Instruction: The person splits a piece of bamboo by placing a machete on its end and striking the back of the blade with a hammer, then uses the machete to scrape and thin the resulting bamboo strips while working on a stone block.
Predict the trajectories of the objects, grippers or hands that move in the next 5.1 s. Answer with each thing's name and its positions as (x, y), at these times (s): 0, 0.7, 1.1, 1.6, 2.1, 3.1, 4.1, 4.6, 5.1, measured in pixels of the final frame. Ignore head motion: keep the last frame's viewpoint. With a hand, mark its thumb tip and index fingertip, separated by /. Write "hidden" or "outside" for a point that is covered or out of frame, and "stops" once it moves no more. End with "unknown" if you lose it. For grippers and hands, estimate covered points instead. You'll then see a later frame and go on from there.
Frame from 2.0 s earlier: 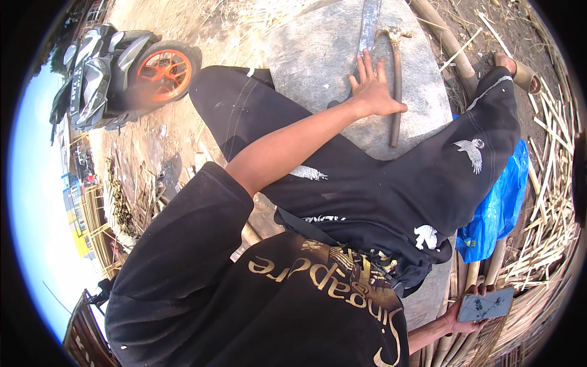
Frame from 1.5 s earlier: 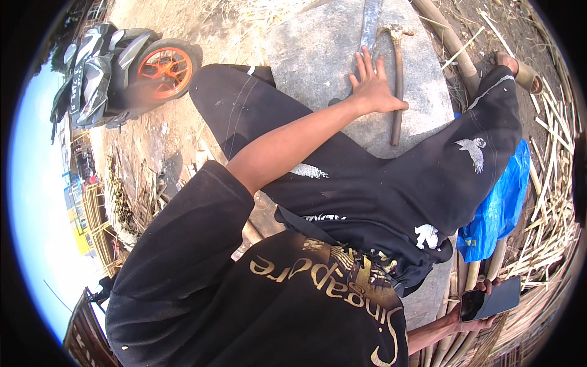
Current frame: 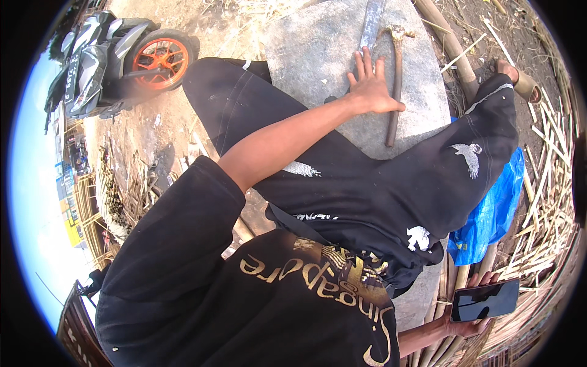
black smartphone: (485, 301) (485, 288) (485, 286) (485, 279) (491, 288) (498, 291) stops
right hand: (490, 316)/(499, 285) (495, 304)/(501, 276) (489, 305)/(503, 278) (469, 296)/(492, 271) (478, 313)/(505, 276) (492, 314)/(513, 283) (499, 307)/(513, 287) (497, 313)/(510, 299) (497, 311)/(510, 297)

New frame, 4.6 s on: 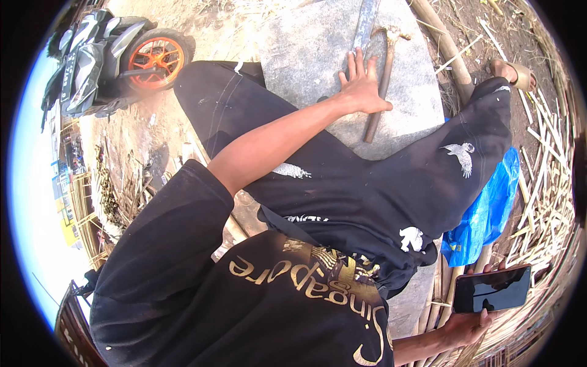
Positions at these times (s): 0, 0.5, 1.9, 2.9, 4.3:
left hand: (388, 109)/(371, 58) (388, 109)/(371, 58) (390, 109)/(371, 59) (388, 109)/(372, 59) (371, 103)/(371, 58)
right hand: (492, 315)/(505, 300) (492, 313)/(505, 299) (492, 305)/(509, 290) (493, 303)/(505, 299) (494, 299)/(507, 285)

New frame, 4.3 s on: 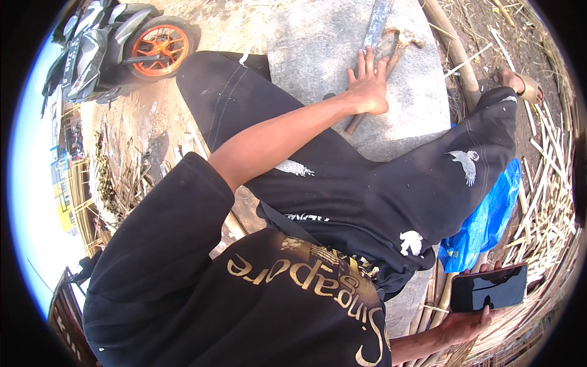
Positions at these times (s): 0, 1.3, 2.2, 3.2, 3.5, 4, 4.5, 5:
right hand: (488, 308)/(501, 295) (485, 313)/(499, 311) unknown

